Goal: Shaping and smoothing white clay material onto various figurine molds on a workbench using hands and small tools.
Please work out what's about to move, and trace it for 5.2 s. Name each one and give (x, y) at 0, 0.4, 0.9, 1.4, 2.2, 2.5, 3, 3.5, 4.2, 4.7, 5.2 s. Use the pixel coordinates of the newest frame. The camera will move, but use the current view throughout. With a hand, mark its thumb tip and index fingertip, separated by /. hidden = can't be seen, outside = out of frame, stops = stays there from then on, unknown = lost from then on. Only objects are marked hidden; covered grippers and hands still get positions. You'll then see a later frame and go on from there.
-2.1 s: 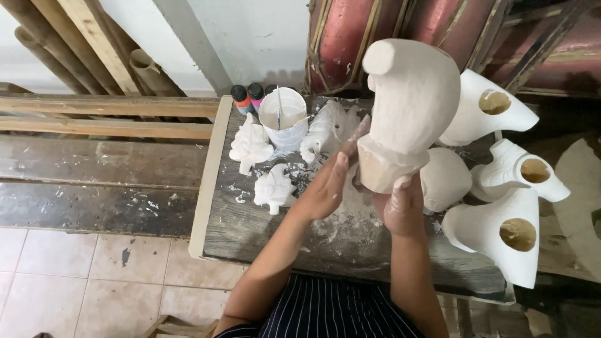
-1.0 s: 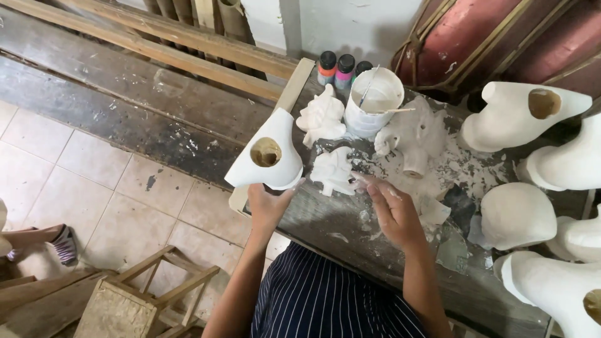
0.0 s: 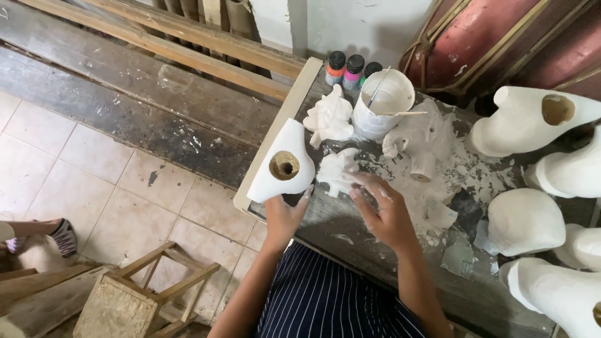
clay elephant head figurine: (420, 140) (420, 140) (420, 140) (420, 140) (420, 140) (420, 140) (420, 140) (420, 140) (426, 137) (425, 138) (423, 156)
left hand: (311, 186)/(298, 173) (309, 195)/(275, 166) (245, 233)/(177, 179) (457, 247)/(455, 165) (504, 206)/(498, 157) (457, 158)/(487, 139) (475, 188)/(484, 203) (381, 177)/(384, 176) (397, 184)/(374, 164) (395, 200)/(384, 170) (391, 207)/(380, 176)
right hand: (349, 192)/(346, 176) (304, 168)/(297, 137) (297, 176)/(286, 150) (458, 197)/(453, 140) (478, 233)/(465, 191) (526, 240)/(484, 193) (486, 234)/(468, 189) (436, 212)/(457, 195) (411, 173)/(420, 197) (411, 174)/(423, 196) (408, 191)/(425, 218)

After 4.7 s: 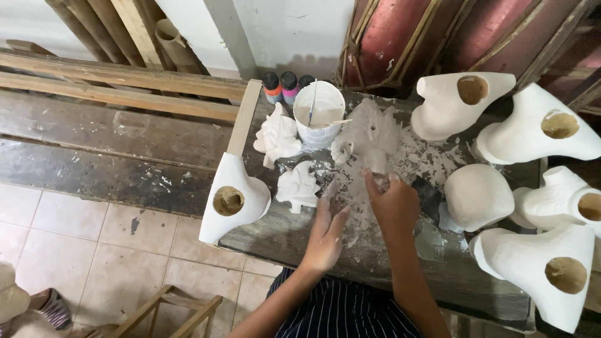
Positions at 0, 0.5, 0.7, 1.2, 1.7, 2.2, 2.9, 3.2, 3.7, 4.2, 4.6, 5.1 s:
clay elephant head figurine: (368, 137) (370, 156) (372, 175) (373, 199) stops
white plastic cup of clay slip: (319, 113) (319, 113) (319, 113) (319, 113) (319, 113) (319, 113) (330, 122) (340, 139) (339, 149) (337, 137) stops
thin paintbrush: (313, 102) (313, 102) (313, 102) (313, 102) (313, 102) (313, 102) (313, 102) (337, 117) (343, 131) (374, 133) (410, 180) (408, 187)
left hand: (345, 208)/(332, 179) (343, 216)/(330, 186) (343, 226)/(326, 194) (323, 235)/(315, 192) (329, 224)/(317, 179) (342, 167)/(284, 125) (355, 138)/(287, 92) (360, 159)/(301, 103) (361, 171)/(305, 111) (353, 162)/(298, 104) (332, 177)/(287, 138) (335, 225)/(327, 203)
right hand: (365, 174)/(382, 192) (366, 191)/(389, 213) (371, 214)/(388, 228) (364, 244)/(387, 251) (366, 253)/(396, 251) (370, 164)/(382, 123) (360, 119)/(348, 97) (351, 116)/(352, 104) (343, 139)/(344, 132) (406, 128)/(400, 123) (457, 179)/(450, 178) (455, 181)/(442, 184)

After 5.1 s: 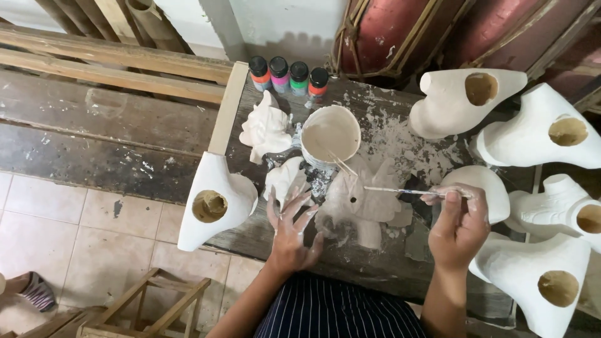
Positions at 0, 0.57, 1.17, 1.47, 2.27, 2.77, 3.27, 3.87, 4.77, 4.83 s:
thin paintbrush: (406, 192) (406, 183) (406, 169) (408, 188) (409, 179) (412, 193) (410, 187) (400, 177) (386, 187) (383, 181)
left hand: (326, 227)/(319, 205) (331, 242)/(326, 205) (331, 240)/(328, 203) (332, 240)/(327, 203) (332, 239)/(328, 202) (332, 239)/(328, 204) (337, 240)/(329, 204) stops
right hand: (457, 189)/(442, 191) (456, 183)/(441, 185) (453, 174)/(438, 178) (460, 181)/(444, 187) (459, 178)/(442, 187) (465, 184)/(446, 193) (462, 175)/(444, 184) (455, 174)/(435, 184) (423, 181)/(408, 187) (422, 178)/(408, 183)

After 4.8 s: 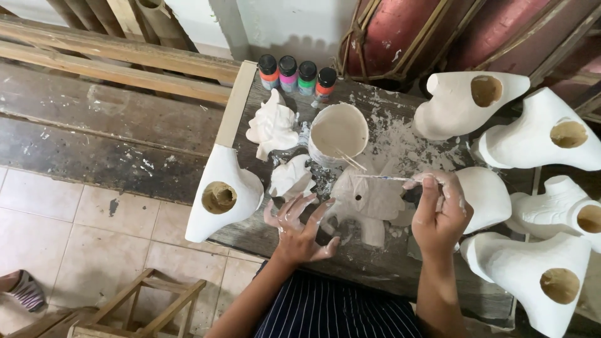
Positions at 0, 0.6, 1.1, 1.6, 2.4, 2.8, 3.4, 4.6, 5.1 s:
thin paintbrush: (391, 177) (389, 193) (379, 199) (384, 189) (387, 203) (393, 196) (396, 200) stops
right hand: (429, 175)/(415, 180) (429, 180)/(413, 188) (425, 188)/(409, 195) (424, 185)/(408, 192) (418, 185)/(404, 196) (428, 182)/(412, 193) (438, 182)/(421, 193) (445, 191)/(428, 197) (444, 188)/(427, 194)

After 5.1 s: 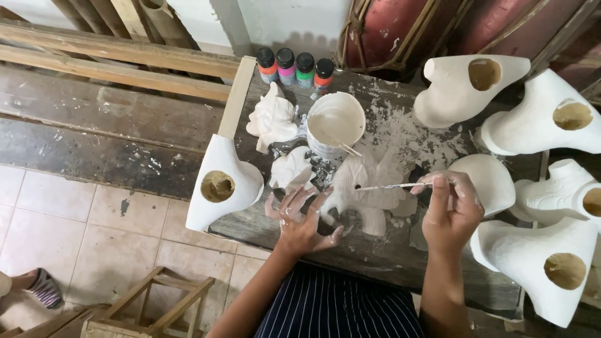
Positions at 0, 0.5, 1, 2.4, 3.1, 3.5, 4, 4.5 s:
thin paintbrush: (396, 186) (399, 175) (400, 177) (415, 173) (414, 150) (420, 156) (431, 163) (427, 179)
left hand: (349, 225)/(334, 190) (350, 225)/(334, 188) (348, 223)/(333, 190) (349, 225)/(335, 191) (352, 227)/(338, 192) (349, 226)/(336, 192) (349, 226)/(332, 205) (348, 226)/(330, 219)
right hand: (440, 174)/(423, 181) (447, 169)/(430, 174) (447, 167)/(430, 172) (465, 159)/(445, 169) (454, 140)/(437, 156) (465, 147)/(446, 163) (483, 164)/(465, 170) (481, 171)/(462, 177)

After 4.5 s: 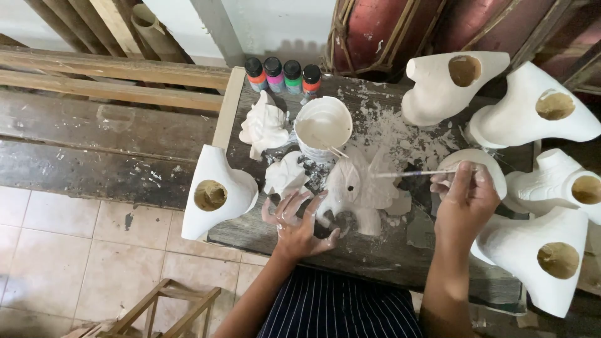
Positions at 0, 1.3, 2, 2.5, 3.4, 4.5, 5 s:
thin paintbrush: (415, 174) (423, 181) (430, 155) (425, 164) (412, 175) (425, 172) (422, 196)
left hand: (342, 225)/(324, 220) (343, 230)/(327, 194) (344, 228)/(326, 201) (343, 227)/(326, 203) (344, 229)/(327, 194) (345, 230)/(327, 194) (346, 229)/(327, 206)
right hand: (466, 163)/(449, 171) (474, 168)/(457, 174) (474, 160)/(458, 163) (473, 165)/(457, 167) (457, 175)/(438, 180) (471, 178)/(453, 179) (472, 183)/(454, 189)

